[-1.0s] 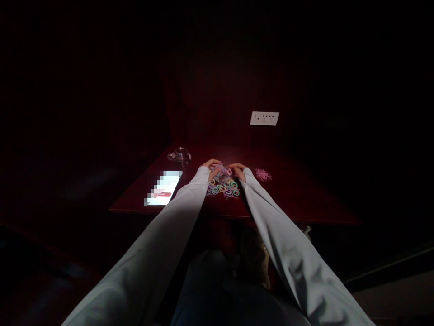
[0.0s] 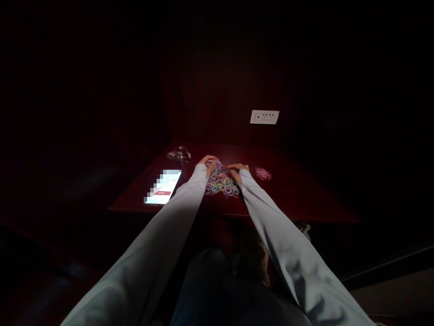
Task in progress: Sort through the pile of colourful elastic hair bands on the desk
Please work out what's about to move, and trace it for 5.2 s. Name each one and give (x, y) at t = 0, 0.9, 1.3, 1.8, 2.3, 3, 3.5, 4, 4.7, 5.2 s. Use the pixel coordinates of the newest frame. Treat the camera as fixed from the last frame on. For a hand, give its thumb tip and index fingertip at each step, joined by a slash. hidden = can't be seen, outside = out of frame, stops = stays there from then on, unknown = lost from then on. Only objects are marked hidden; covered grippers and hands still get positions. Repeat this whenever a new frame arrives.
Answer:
left hand: (217, 162)/(215, 160) (213, 159)/(210, 159) (218, 165)/(216, 163) (218, 165)/(217, 162) (219, 165)/(217, 162) (219, 167)/(218, 163) (220, 166)/(217, 163) (222, 167)/(223, 165) (228, 168)/(225, 169) (226, 170)/(224, 172)

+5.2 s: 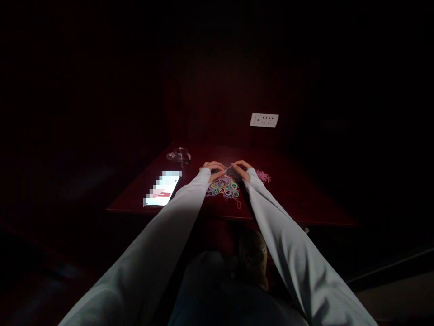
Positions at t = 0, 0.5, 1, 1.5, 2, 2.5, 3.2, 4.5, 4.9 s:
pink elastic hair band: (230, 167) (234, 163) (228, 166) (241, 161) (264, 170) hidden hidden hidden hidden
left hand: (226, 171)/(224, 173) (225, 173)/(223, 177) (228, 173)/(227, 171) (223, 171)/(220, 175) (212, 157)/(215, 164) (205, 149)/(212, 158) (196, 145)/(210, 155) (213, 151)/(227, 165) (210, 150)/(227, 161)
right hand: (231, 162)/(233, 166) (236, 160)/(237, 163) (229, 163)/(230, 167) (243, 157)/(243, 162) (266, 167)/(265, 170) (251, 168)/(253, 172) (224, 199)/(225, 176) (212, 185)/(207, 184) (213, 184)/(207, 184)

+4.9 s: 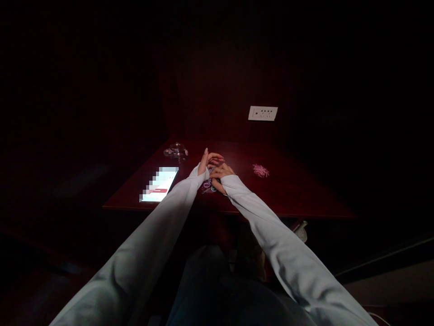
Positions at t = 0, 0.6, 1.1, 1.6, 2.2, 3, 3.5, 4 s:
left hand: (206, 145)/(224, 156) (204, 146)/(221, 157) (201, 144)/(221, 154) (191, 137)/(212, 151) (182, 139)/(198, 155) (183, 143)/(195, 156) (187, 142)/(198, 155) (188, 144)/(199, 156)
right hand: (210, 180)/(205, 180) (209, 182)/(202, 179) (212, 179)/(204, 176) (211, 180)/(204, 179) (216, 172)/(214, 163) (213, 174)/(211, 167) (212, 172)/(209, 173) (206, 186)/(203, 180)

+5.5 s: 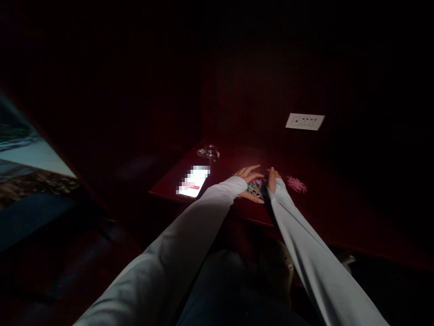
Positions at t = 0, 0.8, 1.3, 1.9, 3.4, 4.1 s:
pile of colourful elastic hair bands: (254, 187) (254, 184) (252, 179) (248, 179) (252, 184) (252, 185)
left hand: (261, 204)/(266, 177) (257, 189)/(261, 182) (255, 172)/(254, 170) (251, 169)/(250, 167) (252, 181)/(254, 177) (253, 172)/(255, 175)

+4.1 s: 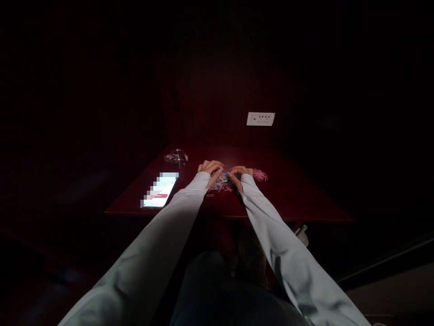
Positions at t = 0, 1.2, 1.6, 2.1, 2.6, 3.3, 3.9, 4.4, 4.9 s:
left hand: (220, 169)/(223, 172) (216, 173)/(219, 170) (217, 170)/(220, 168) (213, 162)/(220, 166) (210, 159)/(217, 166) (220, 170)/(223, 174) stops
right hand: (227, 173)/(228, 175) (228, 177)/(228, 176) (229, 178)/(226, 176) (221, 179)/(219, 177) (216, 186)/(217, 186) (222, 174)/(223, 177) (223, 176)/(224, 178) (224, 176)/(223, 171) (223, 173)/(222, 173)

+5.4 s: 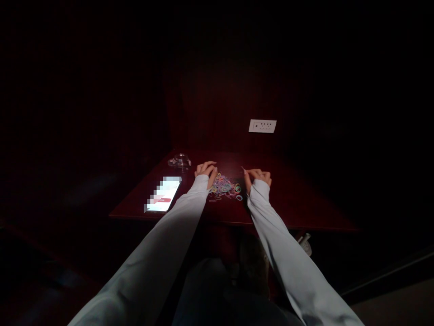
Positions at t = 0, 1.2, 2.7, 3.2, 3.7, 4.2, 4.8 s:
left hand: (215, 168)/(217, 174) (229, 188)/(228, 183) (230, 194)/(229, 193) (228, 186)/(226, 186) (227, 182)/(226, 185) stops
right hand: (242, 171)/(240, 174) (234, 183)/(231, 186) (233, 192)/(233, 193) (234, 188)/(235, 192) (236, 182)/(238, 190) (235, 184)/(236, 190) (230, 191)/(233, 190)

